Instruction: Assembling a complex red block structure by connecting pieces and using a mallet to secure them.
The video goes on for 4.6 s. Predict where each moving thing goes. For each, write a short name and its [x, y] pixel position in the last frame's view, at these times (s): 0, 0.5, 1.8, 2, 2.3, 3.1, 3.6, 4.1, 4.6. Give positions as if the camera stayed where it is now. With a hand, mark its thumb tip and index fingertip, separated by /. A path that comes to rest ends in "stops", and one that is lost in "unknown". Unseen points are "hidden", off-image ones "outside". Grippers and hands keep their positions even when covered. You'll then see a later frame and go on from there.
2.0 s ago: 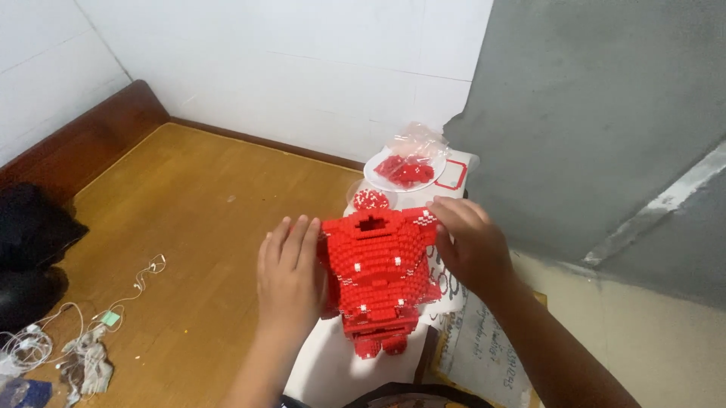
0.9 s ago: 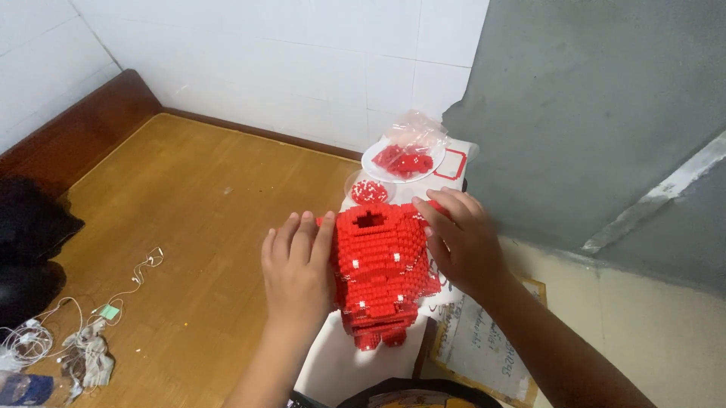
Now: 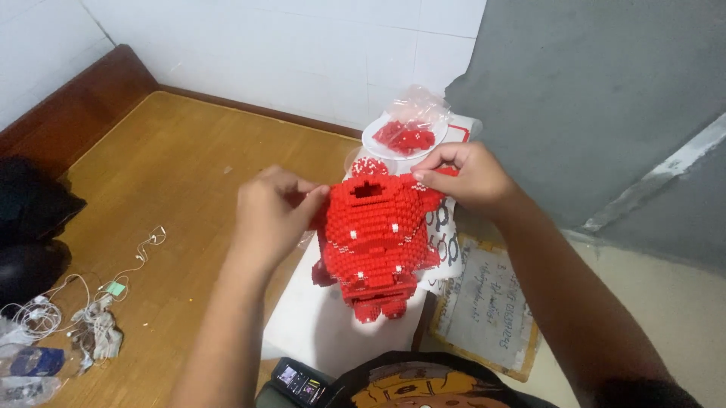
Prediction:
left hand: [324, 190]/[319, 191] [389, 177]/[387, 176] [391, 181]/[387, 182] [391, 179]/[387, 181] [392, 180]/[388, 183] [343, 147]/[336, 195] [350, 168]/[325, 214] [352, 169]/[328, 201] [365, 148]/[339, 171]
right hand: [419, 176]/[414, 169] [416, 175]/[414, 174] [408, 169]/[421, 186] [410, 176]/[420, 193] [406, 171]/[418, 195] [407, 176]/[420, 191] [406, 174]/[418, 191] [402, 173]/[412, 191] [401, 173]/[409, 191]

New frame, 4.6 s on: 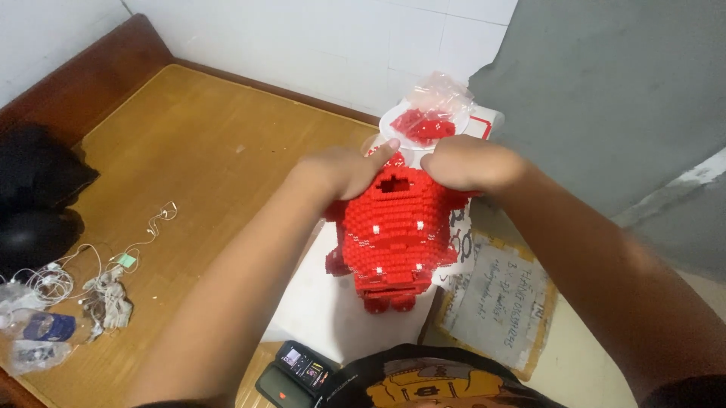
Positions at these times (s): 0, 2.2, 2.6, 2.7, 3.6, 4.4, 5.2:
red block figure: [394, 237] hidden [390, 229] [390, 235] [402, 234] [401, 245] [405, 247]
small white mallet: hidden [429, 192] [428, 173] [451, 157] [503, 157] [539, 151] [606, 135]
right hand: [429, 168]/[436, 186] [438, 195]/[437, 184] [442, 178]/[438, 183] [458, 169]/[455, 181] [527, 198]/[515, 201] [550, 209]/[538, 199] [601, 192]/[574, 191]

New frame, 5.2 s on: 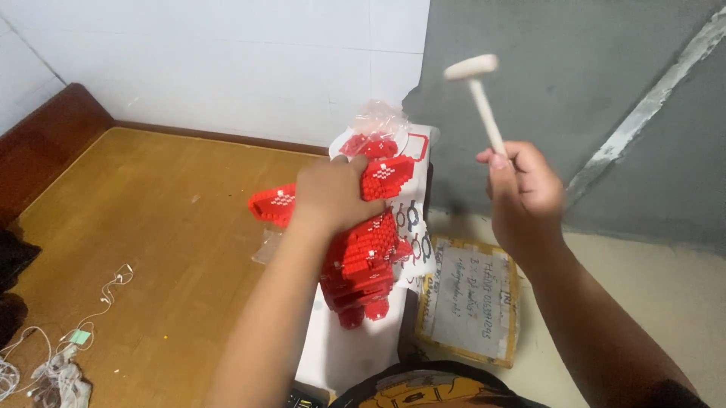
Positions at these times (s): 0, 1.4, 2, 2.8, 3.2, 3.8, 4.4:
small white mallet: [484, 110] [433, 174] [423, 174] [453, 132] [409, 177] [399, 182] [427, 173]
right hand: [495, 156]/[477, 160] [467, 185]/[466, 203] [453, 187]/[458, 175] [443, 189]/[440, 192] [433, 194]/[427, 205] [428, 203]/[426, 211] [494, 170]/[463, 177]

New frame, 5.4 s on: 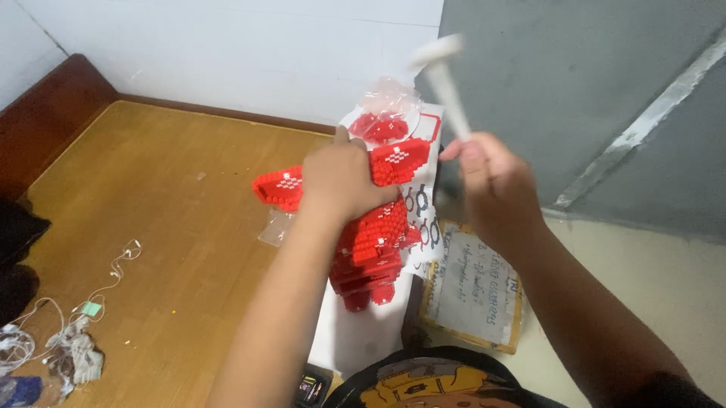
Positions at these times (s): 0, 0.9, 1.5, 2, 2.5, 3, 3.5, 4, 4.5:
small white mallet: [448, 93] [512, 94] [458, 139] [445, 171] [364, 177] [342, 181] [354, 151] [374, 116] [331, 184]
left hand: [402, 190]/[356, 158] [397, 188]/[371, 151] [397, 188]/[371, 152] [324, 215]/[290, 176] [340, 233]/[299, 209] [319, 255]/[297, 219] [313, 250]/[298, 216] stops
right hand: [464, 148]/[446, 165] [510, 152]/[483, 162] [493, 171]/[482, 191] [486, 194]/[471, 228] [399, 188]/[396, 216] [386, 207]/[387, 221] [417, 178]/[390, 182] [403, 184]/[384, 193] [373, 209]/[372, 209]

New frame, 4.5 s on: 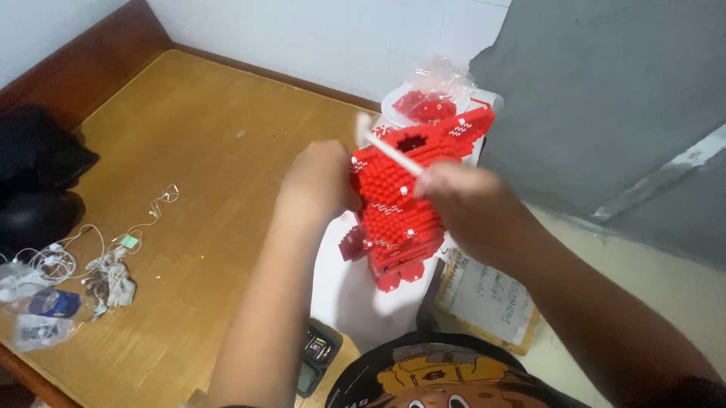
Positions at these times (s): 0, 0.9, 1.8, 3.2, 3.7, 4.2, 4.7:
small white mallet: [389, 151] [428, 102] [461, 113] [350, 167] [396, 121] [464, 102] [381, 147]
left hand: [352, 216]/[343, 184] [352, 218]/[343, 188] [350, 207]/[347, 176] [390, 183]/[328, 172] [389, 188]/[328, 173] stops
right hand: [429, 181]/[425, 182] [471, 168]/[445, 167] [492, 167]/[459, 193] [399, 203]/[396, 203] [409, 177]/[399, 179] [432, 173]/[416, 175] [432, 193]/[417, 197]

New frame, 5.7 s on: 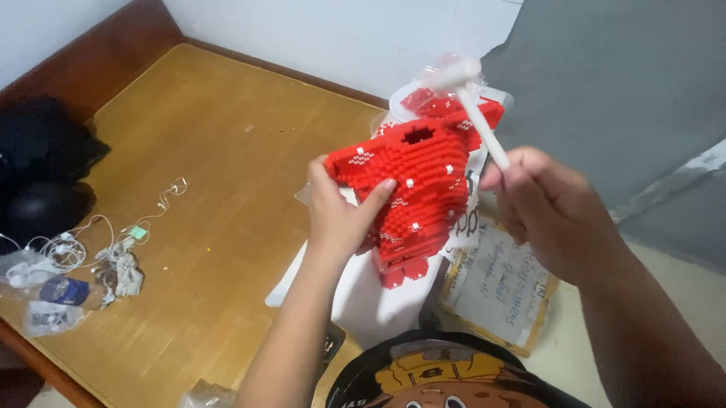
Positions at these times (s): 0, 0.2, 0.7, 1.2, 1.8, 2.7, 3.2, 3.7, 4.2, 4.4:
red block figure: [413, 195] [418, 195] [420, 192] [415, 192] [423, 186] [433, 163] stops
small white mallet: [475, 117] [477, 153] [535, 83] [422, 141] [500, 106] [657, 73] [533, 96] [483, 152] [593, 66] [528, 68]
left hand: [389, 182]/[335, 157] [404, 176]/[338, 122] [420, 202]/[375, 129] [422, 206]/[370, 133] [435, 200]/[369, 142] [447, 185]/[376, 139] stops
right hand: [508, 172]/[483, 197] [510, 192]/[501, 221] [537, 153]/[505, 169] [475, 166]/[471, 190] [537, 149]/[508, 167] [588, 145]/[569, 154] [584, 138]/[557, 165] [547, 165]/[528, 183] [553, 147]/[533, 154] [578, 150]/[548, 157]

